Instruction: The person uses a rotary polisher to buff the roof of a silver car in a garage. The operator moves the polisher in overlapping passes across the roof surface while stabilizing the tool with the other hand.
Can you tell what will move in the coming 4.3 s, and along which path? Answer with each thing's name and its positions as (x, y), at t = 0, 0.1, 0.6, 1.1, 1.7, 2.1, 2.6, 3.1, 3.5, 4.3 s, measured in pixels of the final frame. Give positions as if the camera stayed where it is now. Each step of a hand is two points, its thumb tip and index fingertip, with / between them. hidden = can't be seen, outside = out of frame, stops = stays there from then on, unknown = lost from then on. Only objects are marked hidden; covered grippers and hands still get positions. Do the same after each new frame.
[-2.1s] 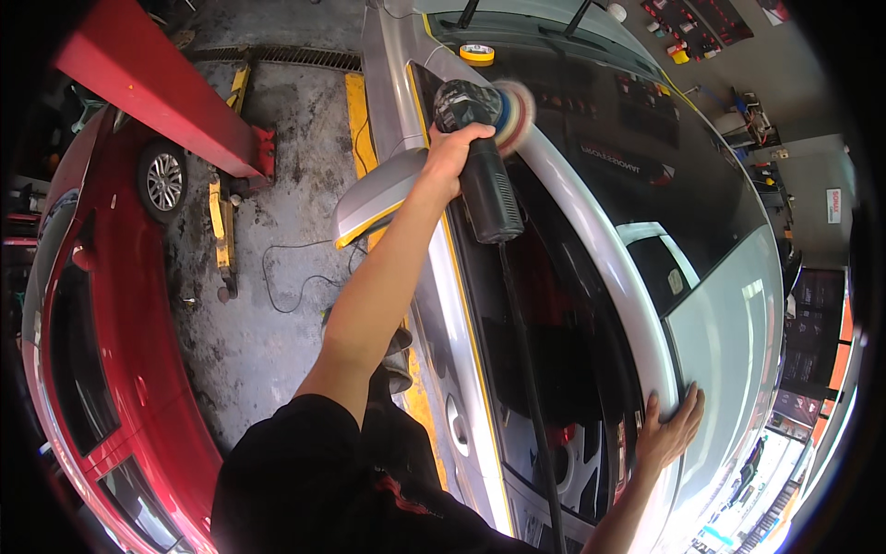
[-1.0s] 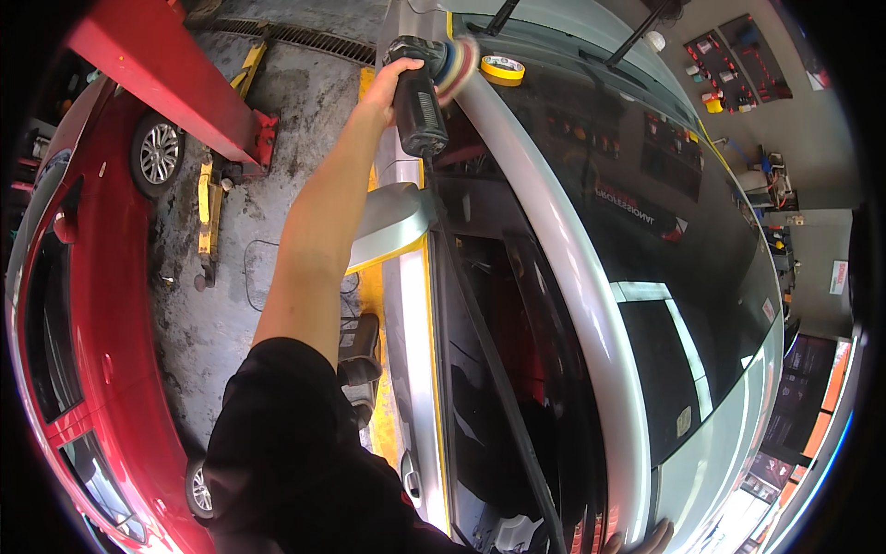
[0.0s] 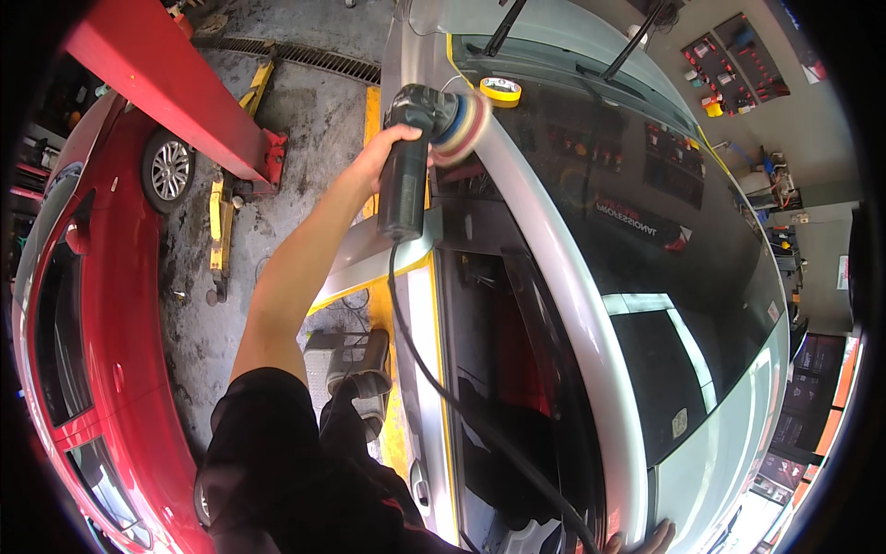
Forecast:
black rotary polisher: (413, 150) (410, 151) (412, 126) (420, 120) (443, 151) (438, 181) (466, 273) (439, 165) (461, 228) (445, 217)
left hand: (417, 131)/(427, 141) (414, 133)/(424, 143) (420, 101)/(425, 117) (445, 100)/(433, 115) (480, 144)/(461, 108) (477, 182)/(463, 126) (482, 304)/(472, 191) (473, 162)/(454, 122) (482, 243)/(462, 163) (465, 226)/(450, 164)

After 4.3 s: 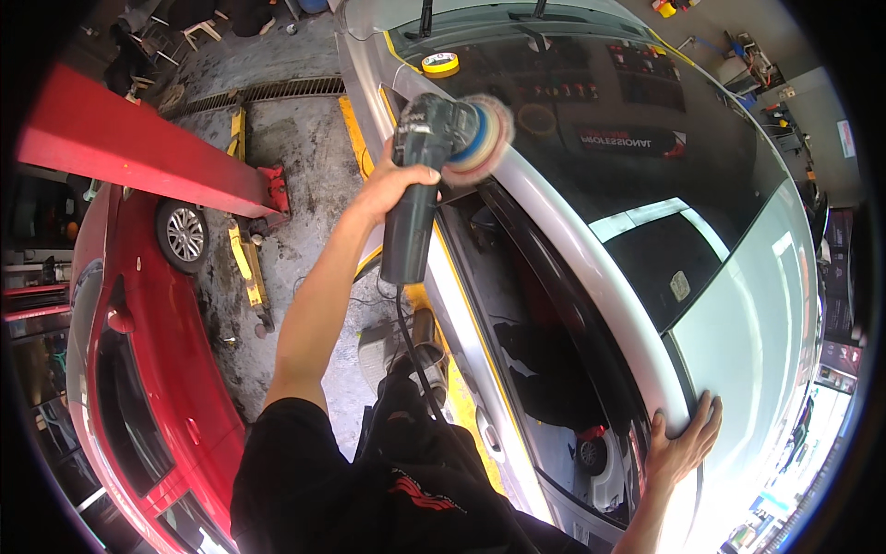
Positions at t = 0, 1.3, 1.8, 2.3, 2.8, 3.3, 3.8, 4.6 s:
black rotary polisher: (422, 177) (452, 173) (517, 287) (472, 224) (454, 181) (474, 201) (466, 211) (608, 394)
left hand: (436, 177)/(415, 137) (486, 168)/(464, 120) (541, 316)/(528, 197) (500, 228)/(478, 148) (488, 167)/(455, 132) (511, 175)/(458, 132) (502, 174)/(453, 134) (619, 426)/(626, 313)
right hand: (660, 410)/(710, 393) (656, 408)/(707, 388) (660, 401)/(716, 385) (658, 402)/(717, 385) (580, 397)/(639, 369) (423, 280)/(476, 223) (423, 290)/(468, 229) (525, 442)/(569, 403)

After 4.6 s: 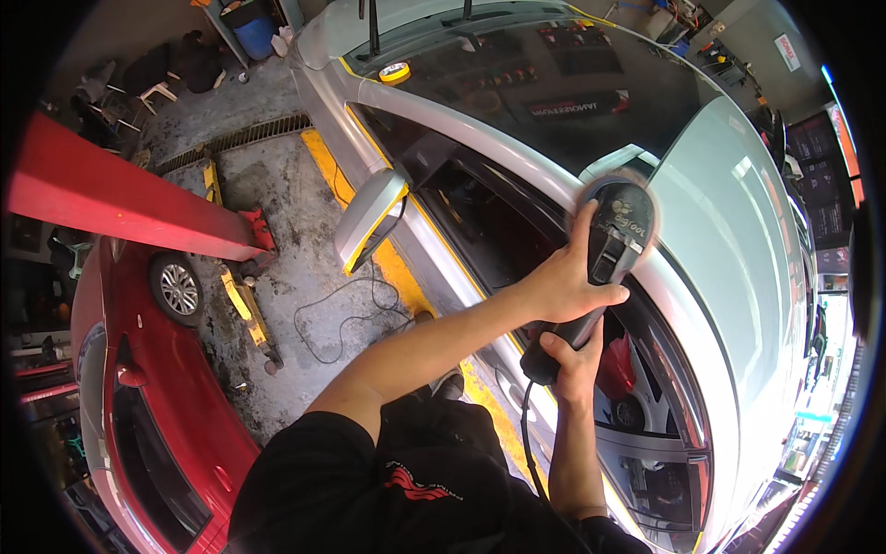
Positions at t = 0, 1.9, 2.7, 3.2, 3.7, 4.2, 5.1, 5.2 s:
black rotary polisher: (598, 270) (556, 263) (489, 194) (594, 291) (530, 228) (575, 271) (731, 436) (741, 444)
left hand: (618, 290)/(588, 204) (470, 148)/(475, 121) (478, 121)/(487, 106) (614, 292)/(626, 260) (522, 208)/(524, 177) (574, 230)/(579, 200) (720, 377)/(719, 368) (694, 311)/(695, 294)
right hand: (544, 334)/(571, 298) (517, 341)/(552, 290) (467, 245)/(502, 198) (535, 368)/(575, 327) (499, 318)/(541, 267) (532, 356)/(586, 306) (692, 461)/(719, 456) (715, 466)/(732, 458)

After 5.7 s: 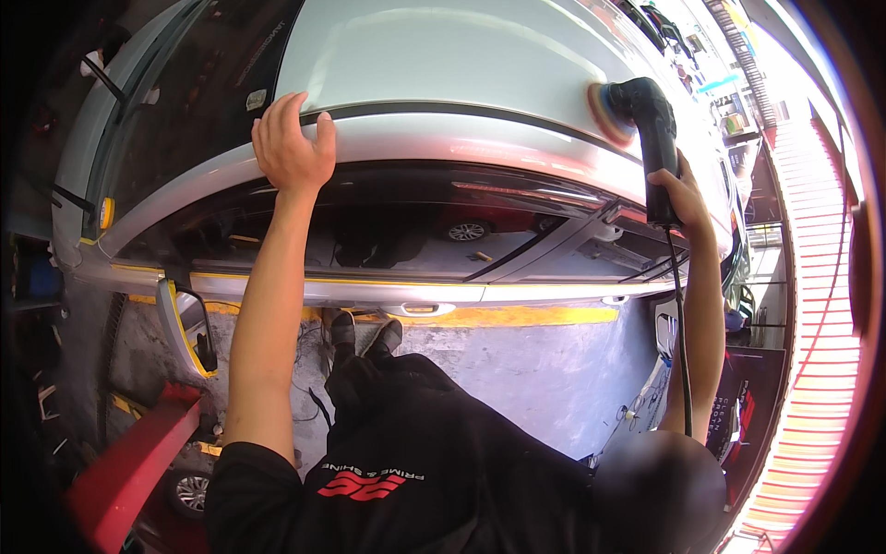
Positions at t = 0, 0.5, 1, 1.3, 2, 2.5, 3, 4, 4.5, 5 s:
black rotary polisher: (653, 136) (632, 118) (585, 90) (538, 71) (409, 53) (449, 57) (499, 58) (364, 56) (356, 58) (372, 44)
left hand: (323, 114)/(303, 93) (302, 116)/(284, 100) (297, 122)/(290, 116) (294, 124)/(287, 114) (490, 183)/(447, 113) (532, 163)/(500, 123) (400, 134)/(371, 114) (259, 130)/(258, 129) stops
right hand: (652, 170)/(664, 150) (622, 159)/(644, 134) (588, 157)/(615, 103) (552, 144)/(571, 75) (426, 110)/(442, 31) (468, 112)/(495, 37) (511, 119)/(534, 51) (407, 112)/(407, 29) (401, 114)/(396, 28) (405, 100)/(409, 18)

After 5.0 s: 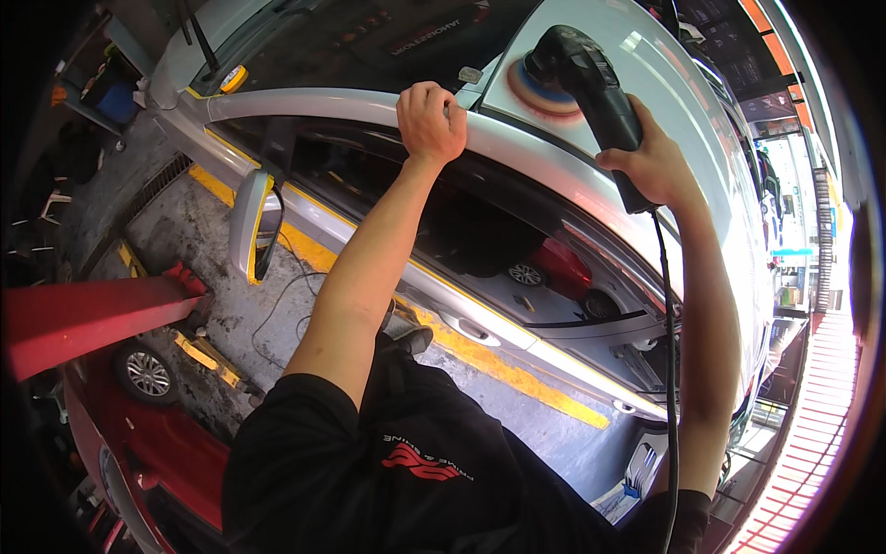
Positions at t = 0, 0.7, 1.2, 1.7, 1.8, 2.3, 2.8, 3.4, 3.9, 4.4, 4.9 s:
black rotary polisher: (595, 100) (642, 143) (709, 220) (730, 256) (731, 250) (703, 195) (691, 180) (726, 219) (716, 185) (677, 136) (623, 95)
left hand: (455, 103)/(452, 102) (446, 101)/(446, 102) (441, 102)/(441, 103) (443, 104)/(439, 102) (442, 102)/(437, 101) (667, 284)/(672, 248) (674, 274)/(670, 243) (506, 122)/(495, 89) (508, 121)/(497, 93) (507, 118)/(503, 101) (506, 119)/(506, 105)
right hand: (603, 160)/(626, 97) (640, 208)/(666, 148) (692, 272)/(723, 239) (716, 288)/(735, 275) (715, 275)/(727, 268) (689, 216)/(705, 209) (674, 204)/(702, 188) (711, 237)/(730, 231) (701, 211)/(721, 195) (670, 180)/(695, 143) (629, 149)/(649, 96)

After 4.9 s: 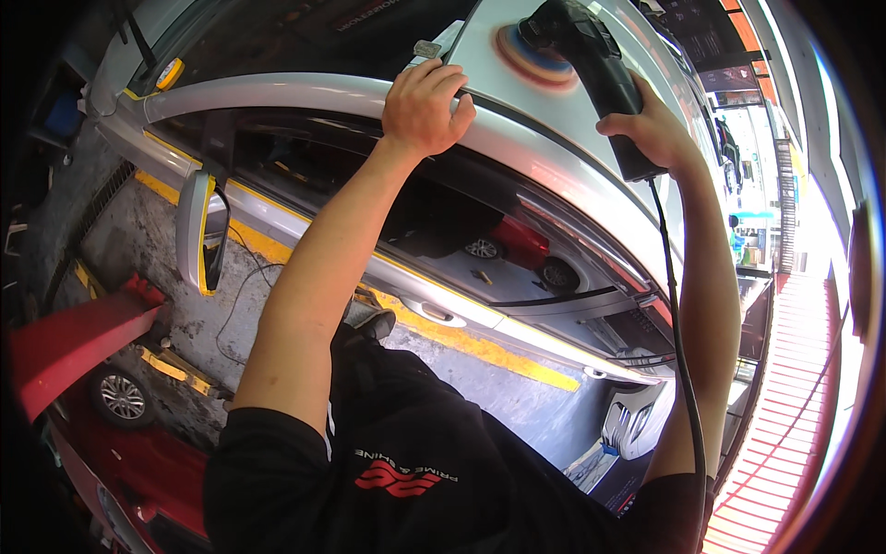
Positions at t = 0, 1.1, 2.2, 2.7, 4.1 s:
black rotary polisher: (595, 69) (578, 53) (646, 107) (681, 152) (668, 105)
right hand: (602, 127)/(622, 71) (587, 103)/(605, 48) (644, 160)/(666, 119) (671, 199)/(696, 170) (662, 140)/(676, 117)

